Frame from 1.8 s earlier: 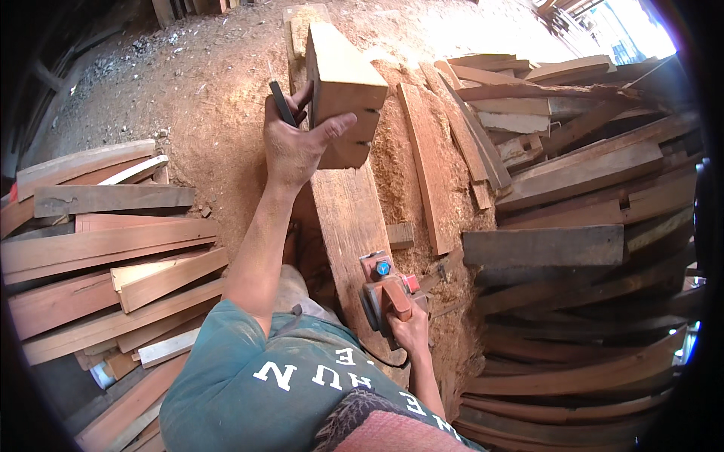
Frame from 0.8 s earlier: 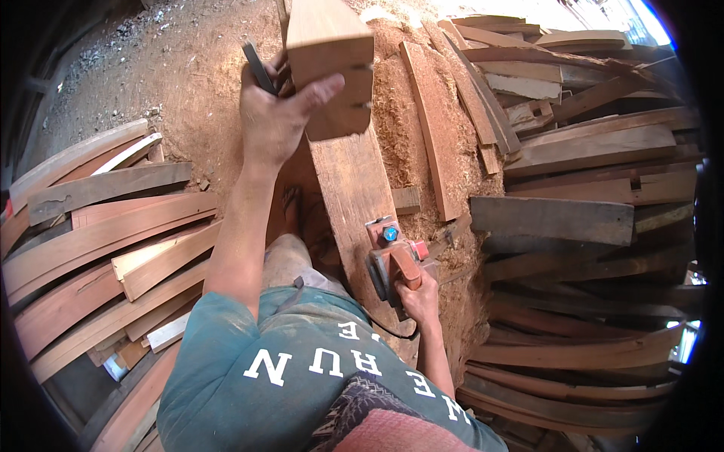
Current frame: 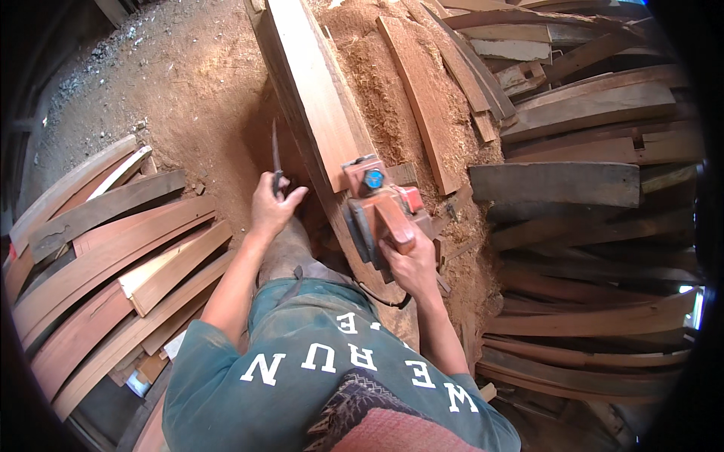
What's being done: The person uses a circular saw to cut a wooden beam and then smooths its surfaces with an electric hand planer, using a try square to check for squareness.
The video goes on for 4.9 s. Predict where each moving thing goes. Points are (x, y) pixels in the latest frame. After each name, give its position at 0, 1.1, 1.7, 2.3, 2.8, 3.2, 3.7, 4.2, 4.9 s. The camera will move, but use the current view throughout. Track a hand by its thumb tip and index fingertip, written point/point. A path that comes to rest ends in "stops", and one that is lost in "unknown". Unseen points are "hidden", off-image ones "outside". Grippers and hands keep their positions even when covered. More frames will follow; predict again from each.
wooden beam with pale planed face and grey side: (315, 90) (315, 90) (315, 90) (315, 90) (315, 90) (315, 90) (315, 90) (315, 90) (328, 123)
red electric hand planer: (382, 215) (320, 85) (289, 12) outside (378, 195) (391, 269) (387, 259) stops
metal try square: (276, 164) (214, 163) (207, 158) (197, 163) (199, 153) (169, 91) (245, 124) (222, 53) (225, 13)
left hand: (303, 189)/(282, 183) (225, 171)/(222, 184) (217, 168)/(214, 180) (210, 170)/(208, 182) (205, 151)/(205, 164) (155, 111)/(161, 115) (210, 142)/(214, 155) (207, 78)/(210, 89) (209, 42)/(209, 53)
right hand: (382, 243)/(389, 227) (323, 88)/(325, 80) (289, 4)/(293, 4) outside (378, 220)/(384, 199) (390, 291)/(399, 271) (390, 285)/(400, 267) (354, 141)/(364, 124) (305, 13)/(308, 4)

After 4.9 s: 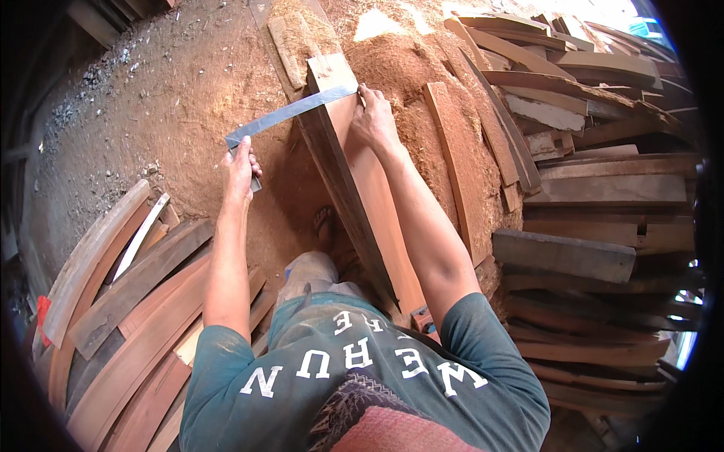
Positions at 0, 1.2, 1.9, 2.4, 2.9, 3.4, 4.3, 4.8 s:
wooden beam with pale planed face and grey side: (362, 181) (374, 196) (374, 200) (327, 202) (352, 229) (360, 210) (364, 221) (364, 221)
red electric hand planer: (425, 324) (425, 324) (425, 324) (425, 324) (425, 324) (424, 327) (437, 348) (437, 348)
metal try square: (271, 120) (468, 233) (453, 366) (446, 364) (447, 377) stops
left hand: (246, 136)/(248, 150) (404, 293)/(414, 266) (400, 244)/(362, 215) (329, 251)/(298, 216) (368, 273)/(335, 247) (371, 250)/(336, 224) (330, 288)/(315, 287) (352, 321)/(356, 308)
right hand: (363, 106)/(363, 87) (464, 265)/(460, 242) (433, 365)/(441, 365) (430, 361)/(437, 363) (450, 346)/(454, 340) (425, 348)/(430, 338) (333, 372)/(337, 371) (294, 370)/(291, 366)

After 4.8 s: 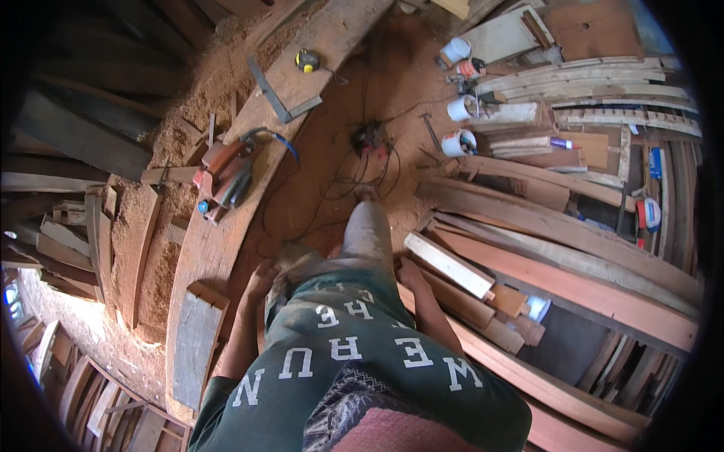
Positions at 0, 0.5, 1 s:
left hand: (277, 270)/(272, 261) (341, 277)/(315, 283) (379, 280)/(358, 290)
right hand: (392, 264)/(393, 262) (397, 201)/(398, 200) (356, 161)/(354, 156)

